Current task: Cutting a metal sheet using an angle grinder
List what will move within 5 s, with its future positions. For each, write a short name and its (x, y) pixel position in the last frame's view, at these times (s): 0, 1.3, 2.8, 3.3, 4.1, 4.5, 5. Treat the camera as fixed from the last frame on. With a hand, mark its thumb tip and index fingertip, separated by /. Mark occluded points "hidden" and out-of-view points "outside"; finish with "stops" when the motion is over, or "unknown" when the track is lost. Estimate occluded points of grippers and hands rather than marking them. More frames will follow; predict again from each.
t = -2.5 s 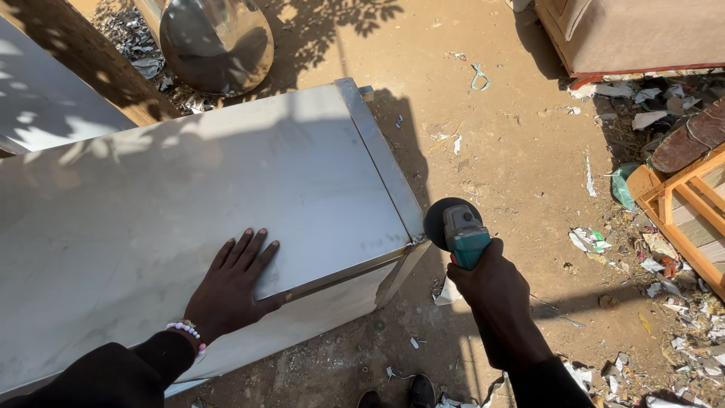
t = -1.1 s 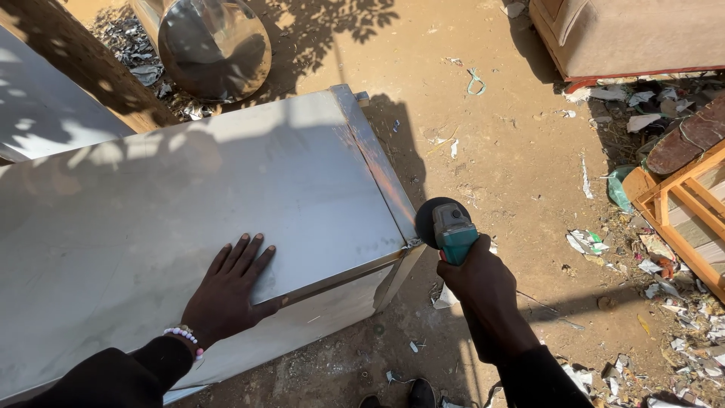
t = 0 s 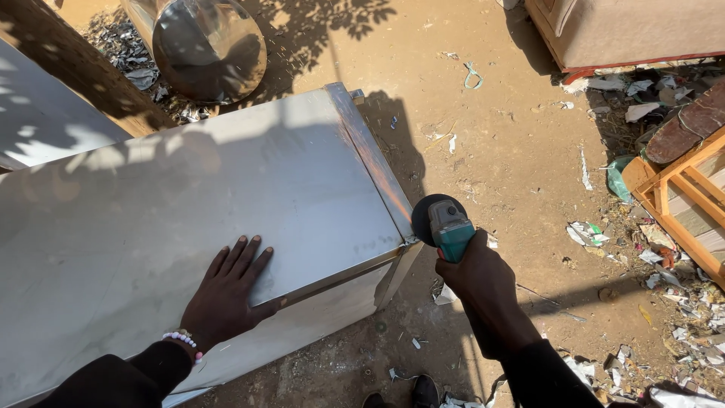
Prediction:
teal and black angle grinder: (455, 244) (452, 252) (452, 248) (452, 243) (442, 246) (434, 253) (430, 253)
right hand: (440, 260)/(471, 250) (439, 270)/(467, 260) (438, 262)/(468, 257) (435, 257)/(469, 250) (429, 263)/(459, 255) (420, 271)/(449, 261) (416, 270)/(447, 261)

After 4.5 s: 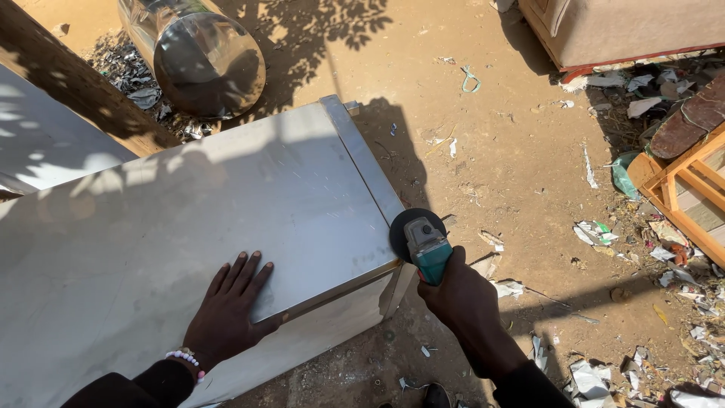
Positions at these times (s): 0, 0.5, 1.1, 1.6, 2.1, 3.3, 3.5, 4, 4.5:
teal and black angle grinder: (434, 262) (430, 263) (442, 255) (441, 257) (445, 254) (458, 272) (480, 277) (449, 308) (401, 347)
right hand: (421, 281)/(450, 270) (417, 280)/(448, 269) (426, 269)/(459, 262) (428, 274)/(458, 263) (428, 270)/(461, 262) (432, 290)/(464, 285) (449, 286)/(470, 282) (425, 305)/(433, 302) (389, 337)/(390, 337)

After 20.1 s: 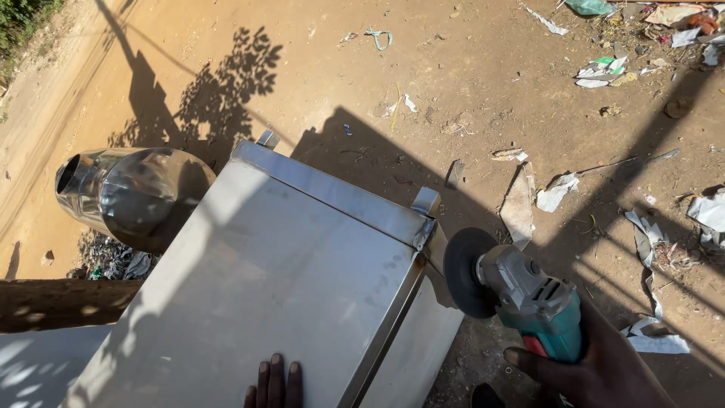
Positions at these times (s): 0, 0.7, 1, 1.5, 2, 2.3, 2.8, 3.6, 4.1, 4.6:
teal and black angle grinder: (551, 323) (543, 231) (554, 221) (504, 212) (491, 282) (617, 400) outside outside outside outside
right hand: (511, 344)/(528, 292) (498, 275)/(547, 218) (519, 252)/(537, 235) (487, 254)/(531, 210) (472, 320)/(521, 284) outside/(610, 375) outside outside outside outside

